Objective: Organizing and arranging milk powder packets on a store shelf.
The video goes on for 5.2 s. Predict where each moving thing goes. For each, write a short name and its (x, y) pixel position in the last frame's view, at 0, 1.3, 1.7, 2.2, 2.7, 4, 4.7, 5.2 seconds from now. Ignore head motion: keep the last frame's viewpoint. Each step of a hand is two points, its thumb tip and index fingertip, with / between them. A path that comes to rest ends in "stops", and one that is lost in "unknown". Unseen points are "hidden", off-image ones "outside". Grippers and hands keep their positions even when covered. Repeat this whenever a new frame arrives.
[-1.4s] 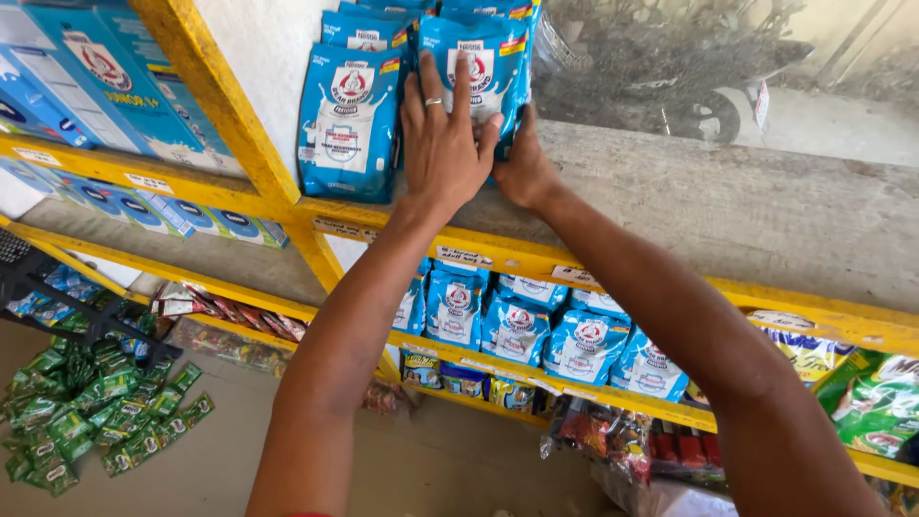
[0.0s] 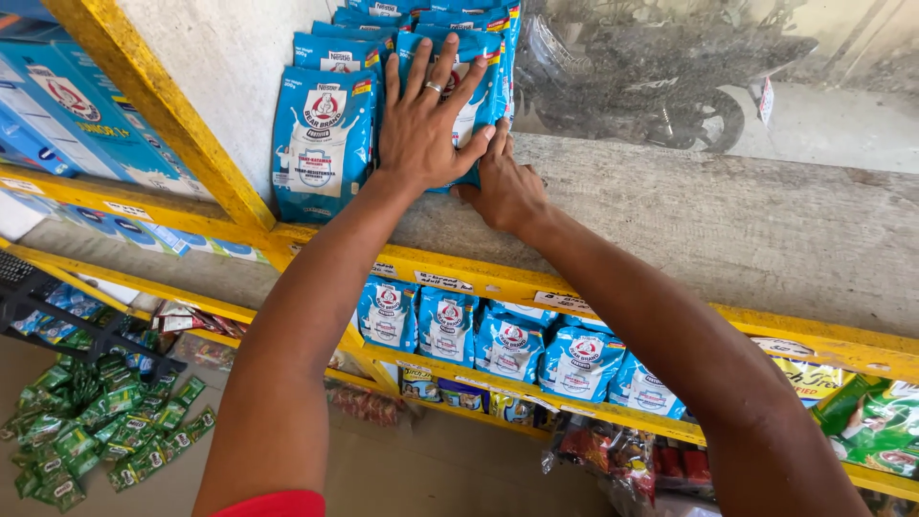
light blue Bear Brand milk powder packet: (449, 103) (469, 107) (476, 116) hidden hidden hidden hidden hidden
left hand: (487, 126)/(483, 60) (522, 135)/(513, 59) (526, 124)/(517, 56) (673, 497)/(672, 489) outside outside outside outside
right hand: (455, 196)/(495, 122) (481, 274)/(507, 218) (586, 490)/(612, 461) outside outside outside outside outside

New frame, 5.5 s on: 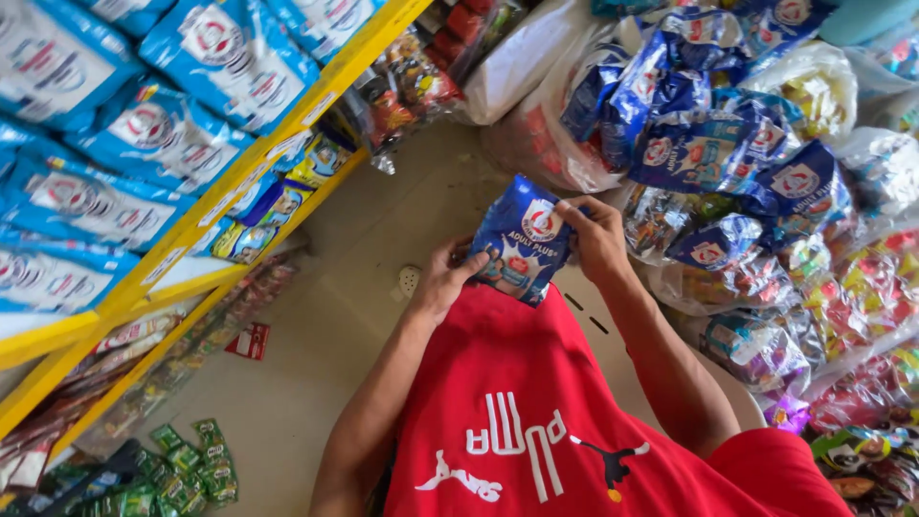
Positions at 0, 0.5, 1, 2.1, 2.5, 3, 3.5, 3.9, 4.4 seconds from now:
dark blue Adult Plus milk packet: (523, 240) (579, 196) (674, 99) stops
light blue Bear Brand milk powder packet: hidden hidden hidden (638, 127) (515, 182) (458, 295) (411, 335) (390, 331) (355, 334)
left hand: (487, 256)/(486, 238) (536, 185)/(537, 192) (621, 144)/(618, 130) (632, 105)/(620, 93) (470, 156)/(459, 140) (410, 306)/(397, 310) (347, 345)/(349, 358) (344, 344)/(342, 338) (329, 400)/(314, 366)
right hand: (563, 205)/(558, 214) (636, 160)/(632, 166) (789, 63)/(788, 57) (679, 110)/(678, 103) (569, 142)/(570, 131) (494, 254)/(489, 250) (435, 276)/(441, 281) (396, 276)/(392, 276) (375, 287)/(368, 291)

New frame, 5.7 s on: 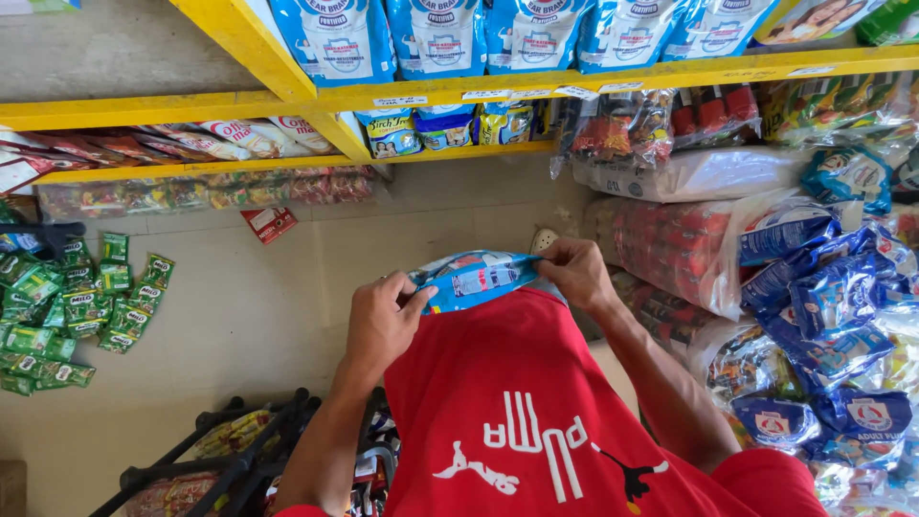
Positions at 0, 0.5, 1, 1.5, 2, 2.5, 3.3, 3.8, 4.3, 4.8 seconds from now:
light blue Bear Brand milk powder packet: (474, 280) (478, 283) (480, 257) (476, 249) (488, 240) (493, 252) (492, 257) (501, 256) (481, 245) (416, 217)
left hand: (433, 288)/(410, 298) (415, 284)/(397, 290) (406, 252)/(415, 240) (425, 264)/(402, 216) (442, 292)/(437, 273) (439, 279)/(440, 266) (432, 271)/(433, 264) (439, 277)/(420, 290) (426, 252)/(419, 255) (427, 237)/(431, 231)
right hand: (540, 263)/(538, 263) (551, 266)/(552, 260) (538, 235)/(526, 223) (533, 268)/(530, 214) (560, 266)/(555, 237) (562, 270)/(562, 256) (573, 271)/(569, 264) (571, 268)/(582, 268) (554, 271)/(557, 265) (527, 255)/(522, 239)

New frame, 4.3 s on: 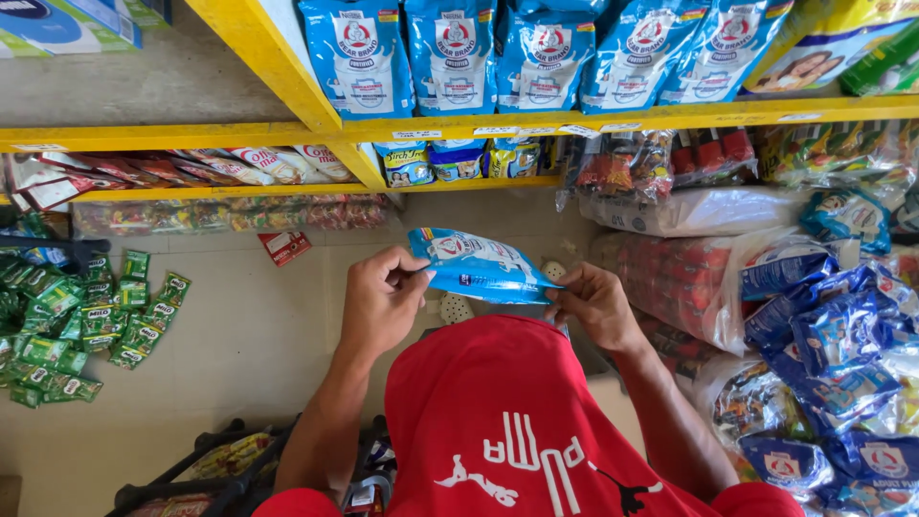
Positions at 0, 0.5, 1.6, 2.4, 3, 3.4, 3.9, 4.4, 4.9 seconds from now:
light blue Bear Brand milk powder packet: (482, 267) (422, 238) (482, 250) (453, 316) (415, 305) (355, 221) (335, 237) (319, 247) (296, 246)
left hand: (430, 272)/(424, 275) (431, 257)/(435, 251) (449, 261)/(444, 214) (445, 276)/(453, 261) (402, 225)/(398, 219) (334, 182)/(323, 175) (305, 179)/(295, 170) (273, 226)/(266, 207) (172, 191)/(148, 175)
right hand: (553, 294)/(556, 288) (527, 278)/(523, 262) (491, 290)/(538, 214) (492, 344)/(480, 275) (522, 319)/(506, 288) (511, 296)/(503, 303) (470, 252)/(482, 204) (443, 249)/(448, 210) (474, 260)/(476, 256)

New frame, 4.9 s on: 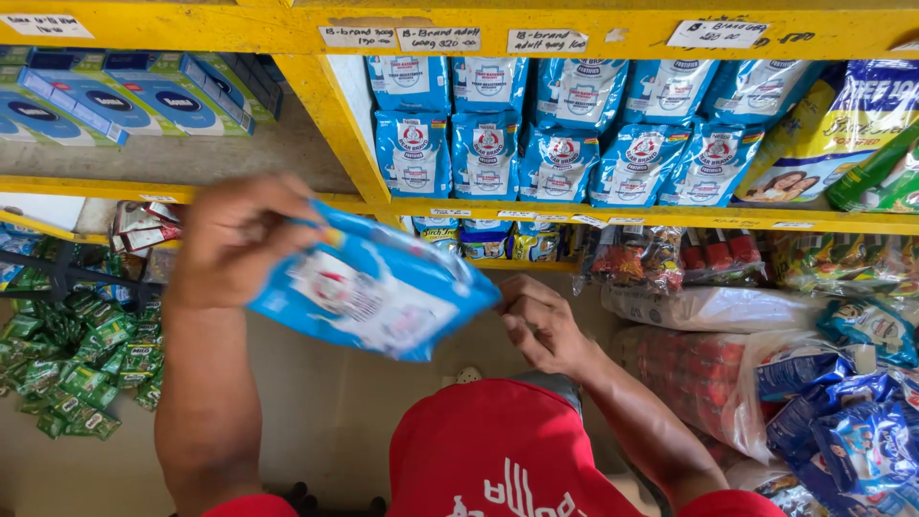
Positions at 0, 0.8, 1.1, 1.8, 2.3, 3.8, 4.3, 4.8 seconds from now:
light blue Bear Brand milk powder packet: (373, 287) (348, 316) (362, 312) (395, 286) (427, 178) (551, 150) outside outside
left hand: (299, 237)/(288, 224) (298, 255)/(291, 237) (310, 245)/(305, 230) (346, 213)/(345, 200) (413, 108)/(407, 102) (593, 12)/(580, 8) outside outside
right hand: (506, 322)/(507, 318) (431, 374)/(425, 297) (443, 367)/(445, 307) (497, 310)/(500, 291) (507, 251)/(485, 222) (579, 198)/(544, 161) outside outside

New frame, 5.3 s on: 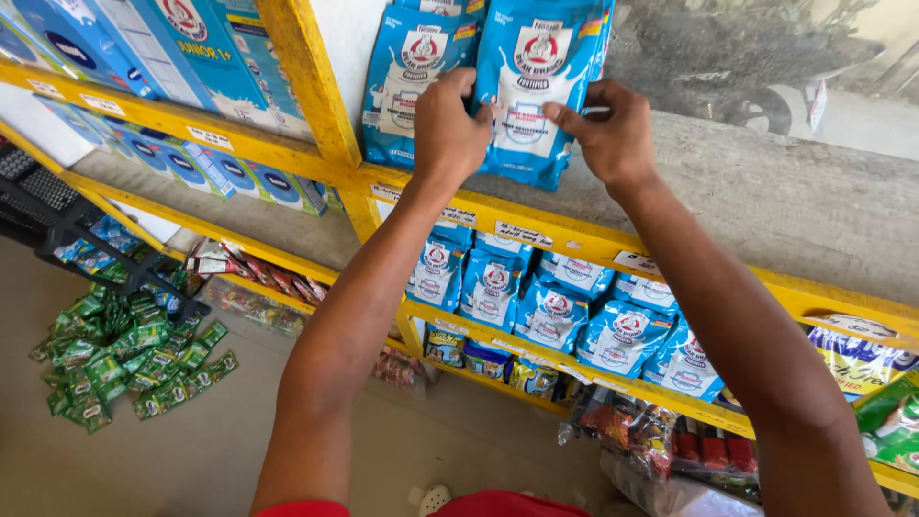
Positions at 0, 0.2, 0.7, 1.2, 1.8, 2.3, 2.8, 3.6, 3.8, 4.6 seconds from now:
left hand: (494, 109)/(480, 89) (495, 113)/(476, 81) (551, 136)/(542, 60) (525, 59)/outside (543, 23)/(540, 15) (522, 42)/(519, 16) (546, 178)/(520, 46) (537, 178)/(555, 57) (539, 178)/(556, 56) (521, 194)/(553, 65)
right hand: (550, 106)/(566, 98) (534, 128)/(571, 102) (518, 180)/(596, 91) (518, 192)/(601, 95) (524, 176)/(599, 92) (529, 181)/(584, 119) (536, 179)/(588, 114) (528, 181)/(565, 76) stops

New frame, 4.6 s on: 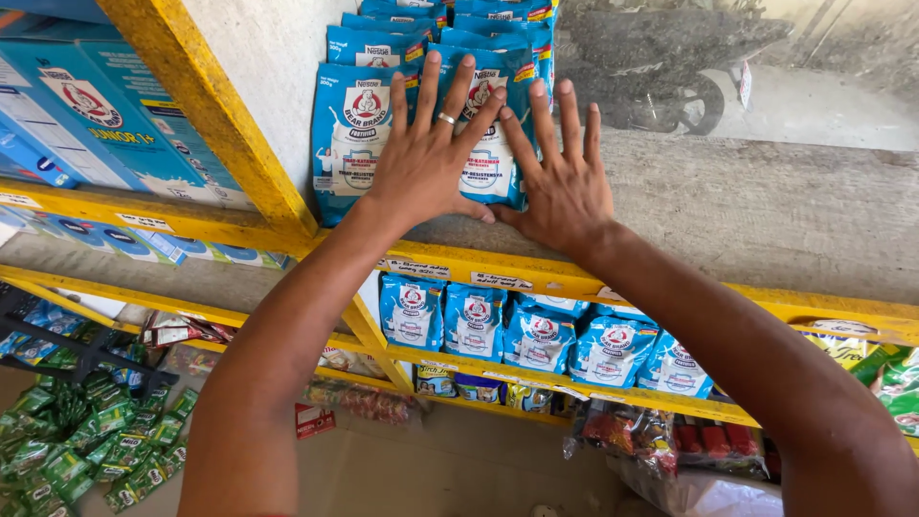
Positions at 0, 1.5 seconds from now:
left hand: (488, 226)/(500, 94) (486, 224)/(460, 74)
right hand: (493, 214)/(511, 109) (483, 216)/(486, 83)

